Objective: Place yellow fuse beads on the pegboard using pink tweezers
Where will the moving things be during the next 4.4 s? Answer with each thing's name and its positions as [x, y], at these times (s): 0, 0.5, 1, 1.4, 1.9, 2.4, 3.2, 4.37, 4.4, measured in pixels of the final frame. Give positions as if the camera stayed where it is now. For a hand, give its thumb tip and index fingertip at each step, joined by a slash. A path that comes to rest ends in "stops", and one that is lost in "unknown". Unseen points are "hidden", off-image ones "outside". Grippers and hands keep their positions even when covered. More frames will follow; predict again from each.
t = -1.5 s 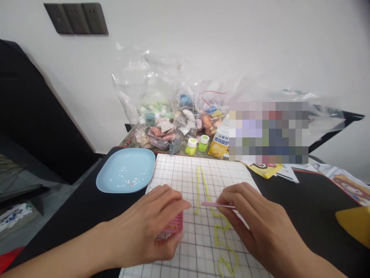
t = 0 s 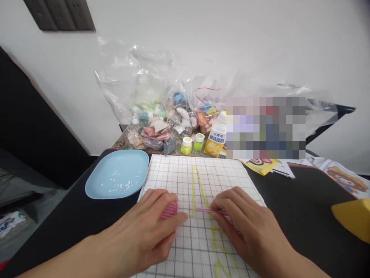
pink ridged bead tray: [168, 212] [169, 212] [169, 213] [169, 213] [169, 214] [169, 214] [167, 213] [168, 220] [168, 222]
pink tweezers: [214, 211] [213, 214] [214, 215] [214, 215] [214, 217] [214, 215] [205, 214] [205, 215] [204, 218]
left hand: [166, 222]/[186, 224] [166, 223]/[186, 226] [165, 225]/[185, 225] [168, 223]/[184, 226] [167, 226]/[182, 228] [166, 227]/[182, 229] [164, 220]/[186, 219] [167, 231]/[183, 194] [168, 234]/[183, 192]
right hand: [216, 209]/[214, 215] [216, 212]/[214, 219] [216, 214]/[216, 222] [218, 214]/[216, 221] [217, 214]/[216, 222] [217, 213]/[217, 221] [208, 213]/[207, 220] [210, 216]/[204, 217] [209, 218]/[203, 219]

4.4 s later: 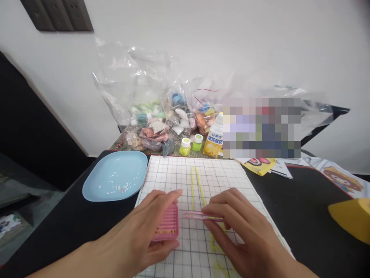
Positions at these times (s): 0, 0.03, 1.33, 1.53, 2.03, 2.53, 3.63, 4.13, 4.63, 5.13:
pink ridged bead tray: [166, 222] [167, 224] [171, 234] [169, 227] [167, 214] stops
pink tweezers: [204, 217] [203, 220] [195, 227] [210, 213] [212, 214] [211, 216] [209, 217] [208, 217] [206, 218] [208, 213]
left hand: [165, 234]/[182, 195] [166, 237]/[181, 194] [174, 260]/[181, 195] [166, 234]/[188, 208] [164, 225]/[184, 227] [164, 225]/[181, 232] [163, 227]/[177, 235] stops
right hand: [209, 218]/[203, 219] [208, 220]/[202, 221] [207, 229]/[194, 229] [219, 215]/[208, 214] [217, 215]/[214, 220] [215, 216]/[213, 222] [215, 217]/[212, 223] [213, 217]/[210, 224] [211, 219]/[208, 225] [213, 213]/[211, 219]

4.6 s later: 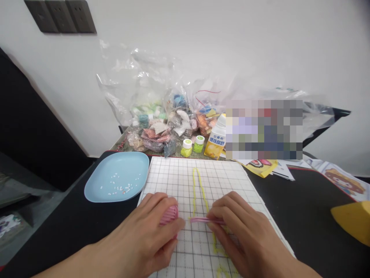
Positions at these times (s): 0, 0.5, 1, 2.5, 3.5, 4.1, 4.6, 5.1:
pink ridged bead tray: [169, 215] [168, 215] [168, 215] [168, 214] [169, 223] [169, 228] [169, 229] [169, 225]
pink tweezers: [209, 220] [211, 215] [210, 215] [204, 217] [207, 217] [199, 234] [197, 236] [204, 225]
left hand: [167, 227]/[179, 234] [167, 227]/[180, 234] [165, 228]/[181, 232] [164, 226]/[186, 224] [167, 229]/[185, 204] [170, 242]/[180, 191] [171, 243]/[180, 192] [165, 236]/[187, 205]
right hand: [213, 221]/[210, 227] [216, 215]/[214, 221] [215, 215]/[213, 221] [209, 217]/[206, 221] [212, 219]/[207, 221] [205, 235]/[200, 237] [205, 236]/[199, 237] [212, 226]/[206, 227]

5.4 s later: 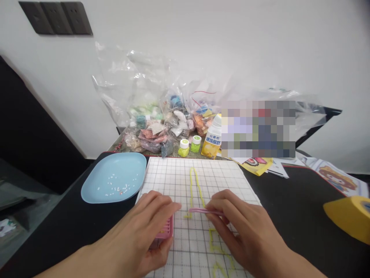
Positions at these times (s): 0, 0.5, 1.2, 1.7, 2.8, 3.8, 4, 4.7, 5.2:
pink ridged bead tray: [165, 228] [163, 214] [163, 213] [164, 213] [165, 224] [169, 233] [170, 236] [170, 238] [164, 231]
pink tweezers: [207, 212] [205, 212] [200, 213] [199, 213] [204, 216] [186, 229] [184, 226] [184, 225] [200, 215]
left hand: [159, 227]/[182, 212] [162, 225]/[178, 226] [161, 223]/[181, 222] [159, 225]/[186, 219] [161, 225]/[180, 209] [176, 260]/[178, 196] [179, 266]/[181, 198] [176, 259]/[180, 197] [160, 231]/[175, 226]
right hand: [211, 212]/[208, 216] [209, 211]/[205, 215] [205, 213]/[201, 217] [203, 214]/[199, 217] [207, 217]/[204, 220] [208, 233]/[187, 224] [207, 237]/[184, 222] [209, 233]/[186, 223] [208, 218]/[199, 216]

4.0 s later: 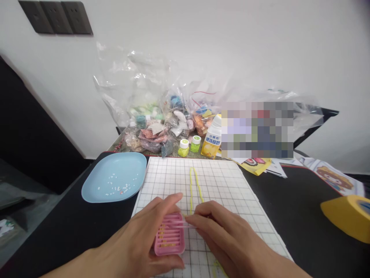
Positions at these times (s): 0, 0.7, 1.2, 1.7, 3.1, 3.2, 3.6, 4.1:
pink ridged bead tray: [170, 235] [170, 237] [164, 230] [164, 226] [170, 234] [170, 234] [169, 233] [162, 224]
pink tweezers: [184, 225] [184, 224] [200, 214] [197, 214] [184, 227] [183, 227] [188, 226] [202, 209]
left hand: [179, 264]/[181, 197] [176, 258]/[181, 196] [161, 230]/[175, 225] [160, 234]/[183, 220] [176, 265]/[175, 189] [176, 265]/[176, 189] [179, 266]/[177, 190] [166, 231]/[179, 197]
right hand: [207, 235]/[184, 221] [209, 232]/[186, 221] [208, 216]/[199, 215] [207, 217]/[197, 216] [207, 238]/[184, 222] [205, 241]/[182, 223] [210, 237]/[188, 225] [216, 216]/[202, 208]

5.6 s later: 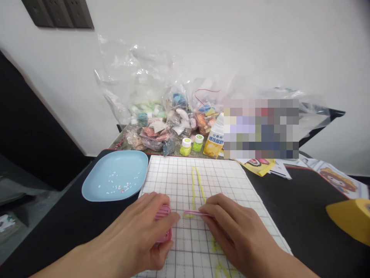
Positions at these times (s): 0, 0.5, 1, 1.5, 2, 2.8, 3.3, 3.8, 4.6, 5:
pink ridged bead tray: [162, 222] [163, 222] [163, 222] [164, 226] [165, 222] [174, 236] [175, 240] [161, 226] stops
pink tweezers: [201, 213] [199, 213] [203, 210] [199, 217] [199, 221] [190, 226] [188, 228] [200, 213] [202, 209] [202, 210]
left hand: [159, 232]/[173, 230] [160, 234]/[183, 217] [158, 233]/[181, 219] [161, 230]/[182, 204] [176, 241]/[177, 194] [187, 269]/[183, 194] outside/[183, 195] [161, 230]/[183, 210] [161, 239]/[180, 221] [161, 236]/[176, 223]
right hand: [208, 216]/[199, 217] [207, 217]/[200, 218] [210, 214]/[201, 210] [208, 220]/[200, 215] [212, 225]/[201, 218] [209, 232]/[189, 221] [208, 238]/[188, 223] [211, 215]/[201, 213] stops

